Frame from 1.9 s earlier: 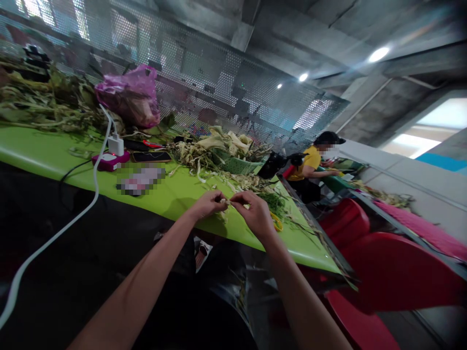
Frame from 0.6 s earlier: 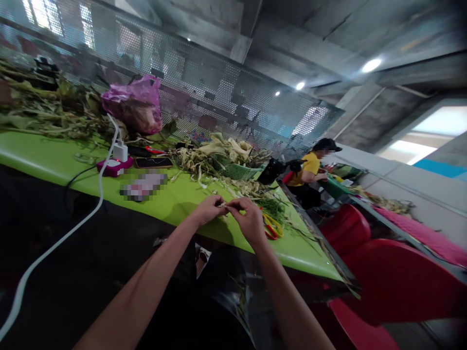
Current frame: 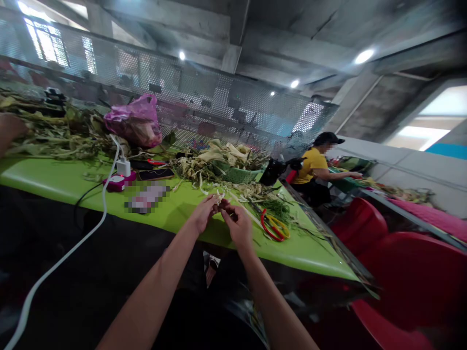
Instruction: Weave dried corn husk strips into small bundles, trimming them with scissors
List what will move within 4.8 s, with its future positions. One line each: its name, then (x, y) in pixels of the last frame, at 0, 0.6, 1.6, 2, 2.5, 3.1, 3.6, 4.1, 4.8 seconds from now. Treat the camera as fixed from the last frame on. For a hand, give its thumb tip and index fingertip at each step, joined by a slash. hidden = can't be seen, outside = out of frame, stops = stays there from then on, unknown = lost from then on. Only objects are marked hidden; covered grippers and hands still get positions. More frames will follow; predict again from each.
small woven corn husk bundle: (219, 202) (224, 200) (222, 200) (222, 200) (227, 205) (227, 204) (231, 208) (225, 209) (230, 208)
left hand: (222, 196)/(225, 196) (228, 201)/(229, 198) (225, 198)/(225, 197) (224, 198)/(223, 196) (227, 203)/(225, 201) (230, 205)/(227, 205) (235, 210)/(233, 210) (235, 212)/(225, 214) (237, 215)/(232, 216)
right hand: (224, 211)/(223, 209) (223, 205)/(223, 207) (225, 205)/(223, 208) (226, 206)/(228, 207) (232, 202)/(231, 205) (233, 201)/(231, 201) (235, 199)/(235, 201) (227, 207)/(229, 207) (230, 201)/(231, 202)

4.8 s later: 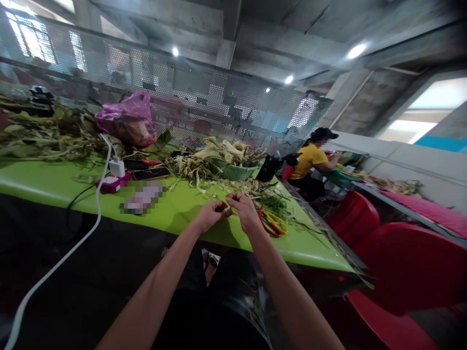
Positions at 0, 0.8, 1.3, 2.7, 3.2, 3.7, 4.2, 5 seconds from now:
left hand: (234, 213)/(229, 214) (228, 202)/(227, 209) (228, 203)/(227, 207) (220, 198)/(221, 199) (224, 201)/(224, 203) (225, 202)/(224, 203) (230, 206)/(230, 209) (226, 207)/(226, 207)

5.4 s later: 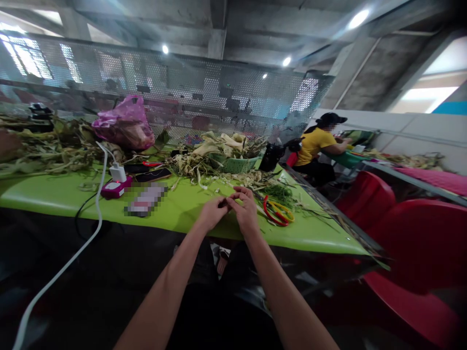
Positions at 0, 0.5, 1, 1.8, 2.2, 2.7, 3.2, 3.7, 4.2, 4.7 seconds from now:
left hand: (231, 205)/(230, 209) (230, 198)/(231, 200) (224, 193)/(225, 197) (223, 193)/(224, 193) (224, 195)/(223, 194) (225, 194)/(223, 193) (226, 195)/(223, 195) (227, 196)/(223, 194) (223, 195)/(220, 193) (223, 194)/(220, 194)
right hand: (229, 197)/(230, 199) (232, 194)/(233, 190) (232, 195)/(233, 200) (229, 200)/(229, 193) (229, 198)/(229, 196) (233, 197)/(231, 194) (229, 198)/(227, 197) (233, 196)/(236, 192) (224, 198)/(222, 198) (223, 198)/(223, 200)

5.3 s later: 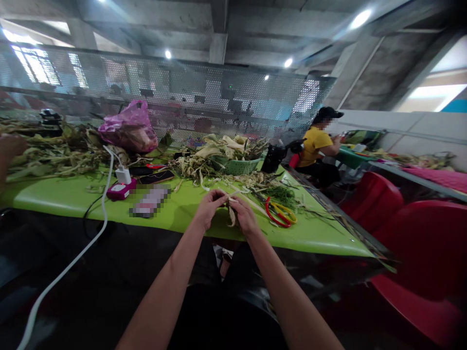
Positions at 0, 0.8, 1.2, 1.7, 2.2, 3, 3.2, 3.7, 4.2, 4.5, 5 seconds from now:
small woven corn husk bundle: (231, 209) (224, 203) (218, 211) (227, 199) (230, 201) (231, 200) (232, 199) (230, 200) (229, 200) (232, 200) (235, 202)
left hand: (229, 197)/(227, 196) (225, 194)/(223, 197) (224, 197)/(222, 199) (228, 199)/(229, 199) stops
right hand: (230, 200)/(227, 204) (229, 199)/(230, 200) (227, 203)/(224, 199) (233, 197)/(232, 197) (235, 197)/(235, 196) (233, 199)/(235, 198) (234, 199)/(236, 199) (233, 199)/(234, 197) (233, 199)/(235, 199) (235, 198)/(235, 198) (240, 196)/(241, 197)

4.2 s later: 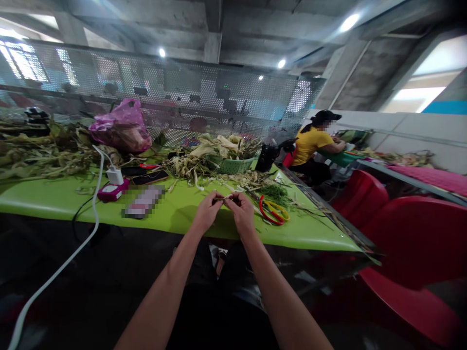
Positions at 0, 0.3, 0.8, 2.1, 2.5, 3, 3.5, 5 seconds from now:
small woven corn husk bundle: (223, 199) (225, 199) (228, 201) (225, 179) (224, 179) (218, 181) (217, 183) (222, 186)
left hand: (223, 200)/(225, 200) (225, 201)/(224, 199) (228, 201)/(225, 200) (228, 180)/(225, 184) (224, 181)/(223, 185) (222, 177)/(220, 178) (221, 178)/(220, 179) (223, 178)/(223, 180)
right hand: (227, 198)/(228, 198) (228, 197)/(229, 197) (234, 195)/(235, 196) (227, 171)/(229, 174) (222, 171)/(225, 175) (222, 169)/(223, 173) (222, 175)/(222, 176) (225, 176)/(225, 177)

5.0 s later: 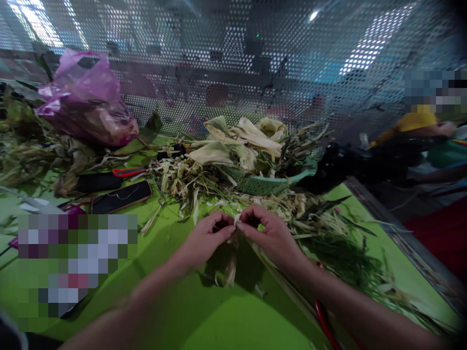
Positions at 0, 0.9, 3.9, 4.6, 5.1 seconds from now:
small woven corn husk bundle: (232, 247) (234, 250) (195, 234) (227, 265) (221, 259)
long pale corn husk strip: (279, 278) (279, 278) hidden hidden (274, 236)
right hand: (240, 222)/(241, 224) (238, 223)/(239, 224) (190, 249)/(192, 240) (275, 283)/(279, 282) (280, 239)/(280, 234)

